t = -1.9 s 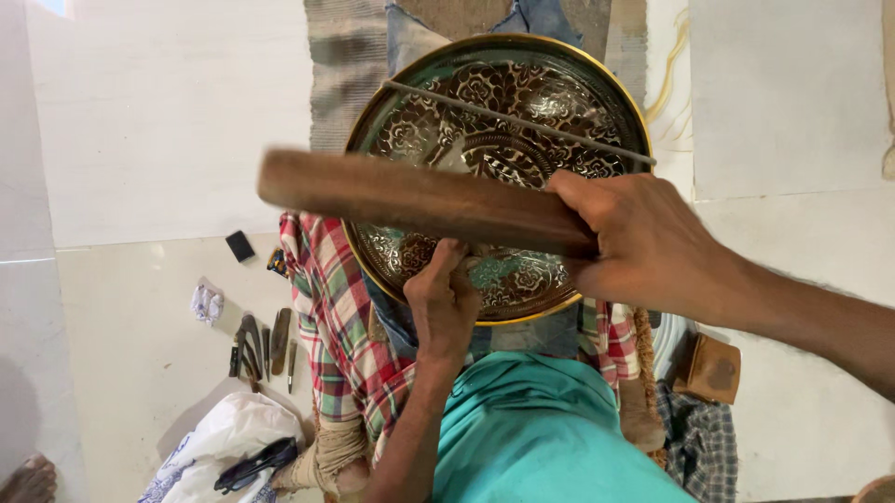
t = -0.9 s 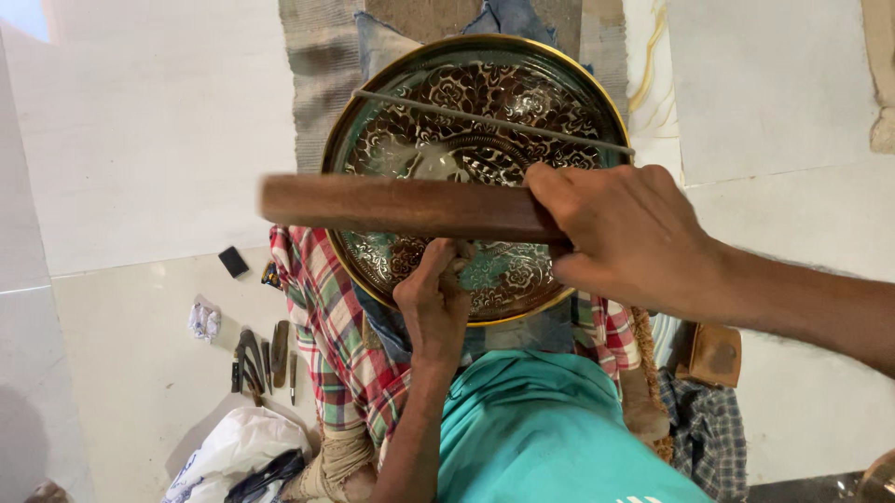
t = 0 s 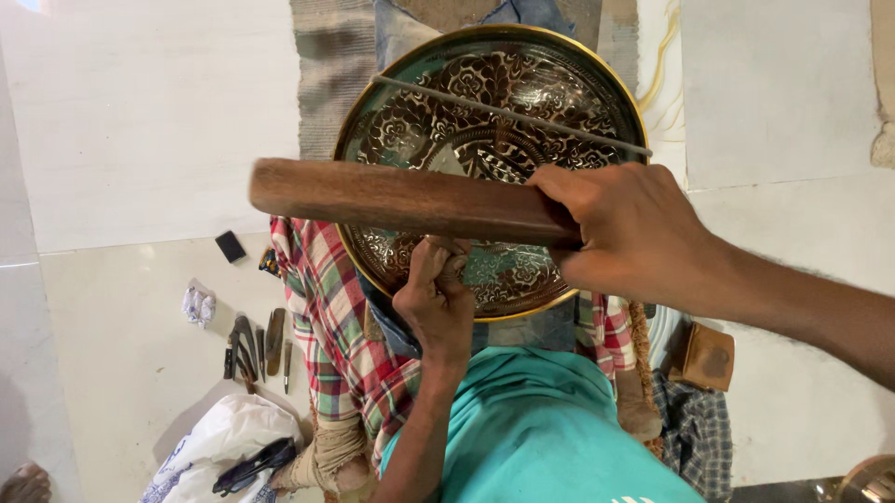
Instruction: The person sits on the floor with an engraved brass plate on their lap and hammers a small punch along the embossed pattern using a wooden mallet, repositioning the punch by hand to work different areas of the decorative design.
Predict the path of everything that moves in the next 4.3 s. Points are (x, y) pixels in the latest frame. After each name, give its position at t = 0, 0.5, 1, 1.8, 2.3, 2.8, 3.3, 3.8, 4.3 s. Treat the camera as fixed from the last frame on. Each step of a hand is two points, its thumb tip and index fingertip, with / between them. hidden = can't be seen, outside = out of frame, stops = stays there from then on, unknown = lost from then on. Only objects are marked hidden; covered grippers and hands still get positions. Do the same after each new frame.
wooden mallet stick: (420, 203) (370, 196) (403, 204) (384, 233) (377, 215) (412, 219) (387, 207) (369, 205) (404, 226)
small metal punch: (450, 246) (446, 246) (448, 245) (450, 268) (449, 261) (451, 258) (444, 247) (443, 247) (448, 259)
left hand: (441, 265)/(444, 237) (447, 280)/(436, 232) (445, 277)/(440, 229) (443, 279)/(438, 236) (436, 280)/(428, 234) (439, 272)/(442, 234) (433, 268)/(432, 226) (435, 279)/(426, 230) (431, 269)/(430, 235)
right hand: (568, 265)/(548, 207) (552, 247)/(540, 196) (555, 247)/(536, 196) (535, 256)/(527, 216) (525, 249)/(498, 177) (540, 242)/(526, 198) (551, 246)/(534, 198) (528, 241)/(511, 186) (528, 241)/(510, 192)

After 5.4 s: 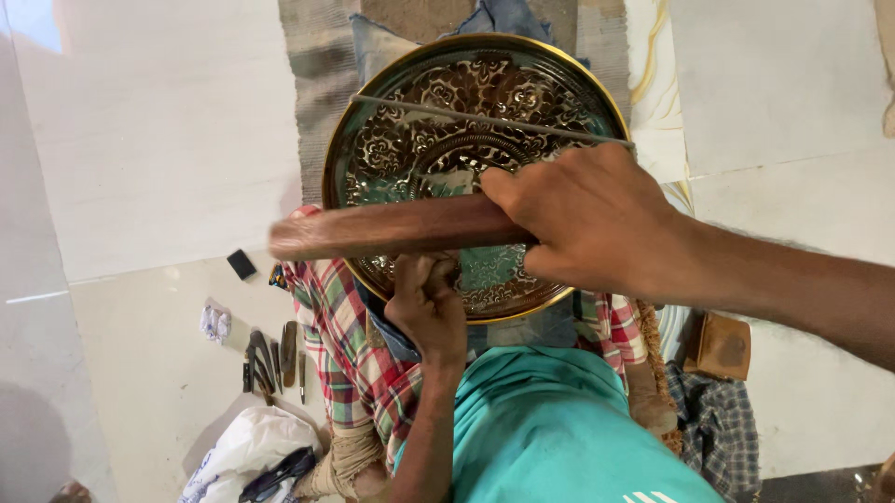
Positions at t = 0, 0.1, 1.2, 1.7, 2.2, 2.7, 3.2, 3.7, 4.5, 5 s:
wooden mallet stick: (408, 226) (424, 153) (679, 122) (592, 207) (496, 225) (422, 226) (414, 226) (419, 229) (414, 222) (437, 242)
small metal punch: (439, 260) (404, 258) (301, 327) (406, 254) (457, 270) (444, 292) stops
left hand: (429, 265)/(418, 240) (429, 260)/(425, 250) (319, 310)/(295, 301) (431, 278)/(417, 248) (446, 294)/(455, 262) (439, 301)/(446, 271) (440, 299)/(449, 286) (435, 304)/(447, 273) (443, 295)/(453, 275) (434, 295)/(456, 262)
right hand: (539, 242)/(519, 190) (541, 261)/(536, 217) (606, 205)/(619, 198) (562, 282)/(581, 270) (549, 313)/(557, 271) (543, 259)/(520, 206) (543, 266)/(510, 203) (534, 262)/(520, 210) (529, 266)/(509, 204) (545, 270)/(538, 225)

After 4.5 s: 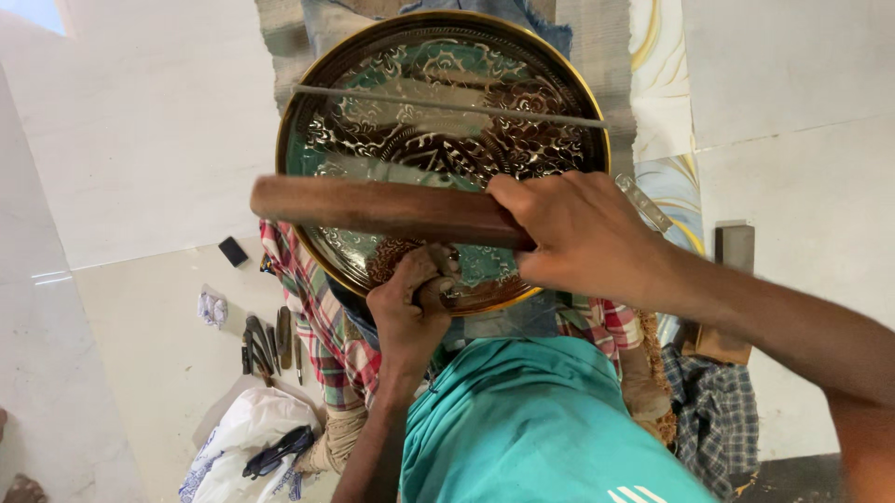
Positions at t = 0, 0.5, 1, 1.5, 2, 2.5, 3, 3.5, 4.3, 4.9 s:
wooden mallet stick: (399, 210) (425, 229) (407, 189) (414, 167) (429, 218) (416, 167) (496, 167) (450, 207) (447, 218) (447, 208)
small metal punch: (436, 279) (440, 279) (446, 260) (450, 260) (436, 276) (444, 254) (458, 252) stops
left hand: (438, 280)/(447, 261) (429, 280)/(450, 247) (430, 279)/(452, 248) (432, 279)/(450, 248) (428, 276)/(444, 244) (429, 270)/(441, 243) (427, 264)/(454, 243) (429, 265)/(452, 247) (430, 268)/(458, 238) (440, 284)/(457, 236)
right hand: (522, 253)/(499, 188) (540, 258)/(532, 209) (525, 246)/(522, 191) (547, 257)/(538, 216) (557, 258)/(537, 212) (545, 247)/(540, 205) (520, 297)/(530, 260) (560, 270)/(561, 226) (551, 276)/(550, 228) (552, 272)/(556, 224)

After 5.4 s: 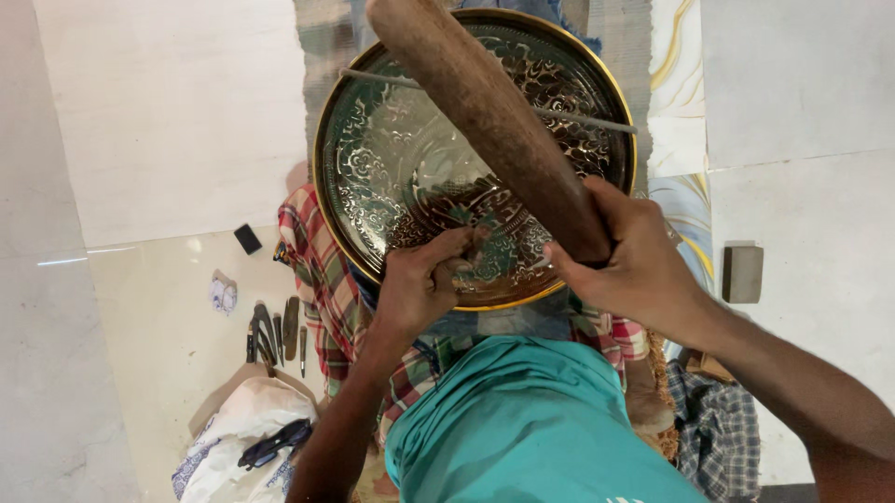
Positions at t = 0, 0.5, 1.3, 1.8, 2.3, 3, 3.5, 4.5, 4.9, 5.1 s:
wooden mallet stick: (492, 123) (488, 177) (590, 177) (550, 205) (539, 228) (551, 230) (569, 196) (617, 251) (647, 212) (593, 232)
small metal punch: (477, 239) (459, 235) (505, 242) (505, 244) (503, 252) (505, 251) (516, 244) (533, 244) stops
left hand: (445, 265)/(466, 231) (451, 255)/(466, 239) (463, 259)/(500, 229) (466, 270)/(501, 235) (465, 274)/(507, 238) (464, 276)/(512, 240) (464, 272)/(505, 234) (478, 252)/(543, 235) (483, 254)/(550, 233) (482, 261)/(545, 237)
right hand: (555, 251)/(562, 216) (563, 280)/(573, 243) (606, 296)/(622, 258) (595, 295)/(608, 254) (600, 306)/(609, 271) (602, 309)/(620, 287) (593, 294)/(608, 263) (570, 342)/(593, 324) (597, 314)/(620, 288) (595, 313)/(616, 285)

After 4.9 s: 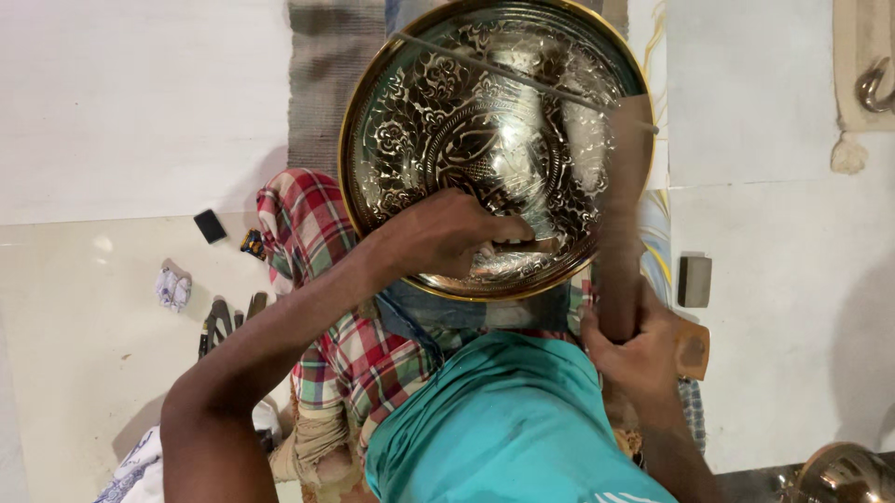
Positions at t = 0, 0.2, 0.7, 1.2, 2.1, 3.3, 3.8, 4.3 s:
wooden mallet stick: (624, 221) (573, 238) (619, 242) (587, 245) (708, 267) (648, 259) (603, 248) (703, 264)
left hand: (472, 254)/(542, 235) (471, 261)/(537, 239) (465, 257)/(528, 242) (467, 254)/(535, 246) (467, 256)/(535, 240) (471, 250)/(540, 249) stops
right hand: (576, 315)/(597, 291) (574, 315)/(593, 289) (567, 317)/(586, 303) (558, 323)/(579, 304) (564, 318)/(585, 296) (559, 325)/(579, 307) (559, 325)/(584, 309) (575, 320)/(597, 311)

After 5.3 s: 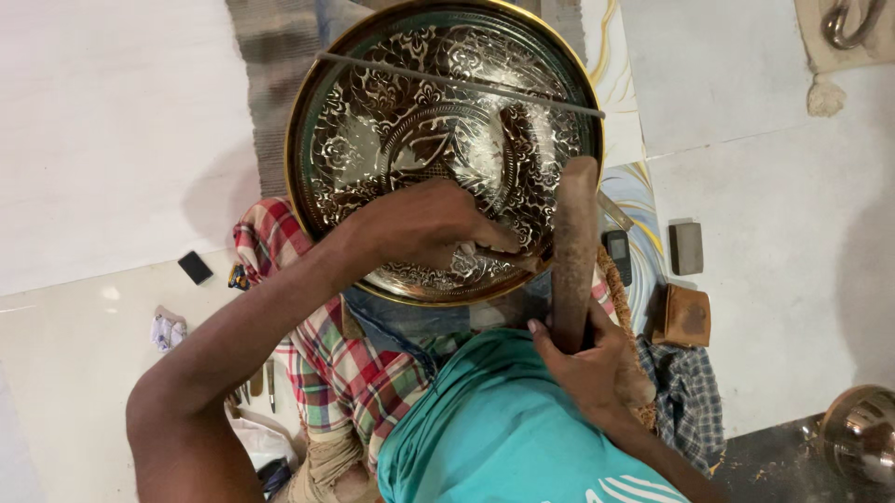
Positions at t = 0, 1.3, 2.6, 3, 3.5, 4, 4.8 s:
wooden mallet stick: (573, 254) (585, 254) (549, 235) (575, 254) (567, 291) (553, 317) (555, 322)
small metal punch: (509, 258) (508, 263) (498, 256) (498, 232) (484, 276) (481, 287) (485, 298)
left hand: (458, 241)/(522, 250) (452, 249)/(511, 258) (439, 250)/(511, 252) (454, 252)/(493, 227) (454, 281)/(492, 262) (433, 282)/(496, 276) (427, 291)/(488, 284)
right hand: (535, 326)/(553, 310) (546, 303)/(562, 298) (539, 308)/(556, 289) (531, 321)/(545, 306) (558, 331)/(572, 321) (559, 344)/(571, 328) (566, 325)/(577, 315)

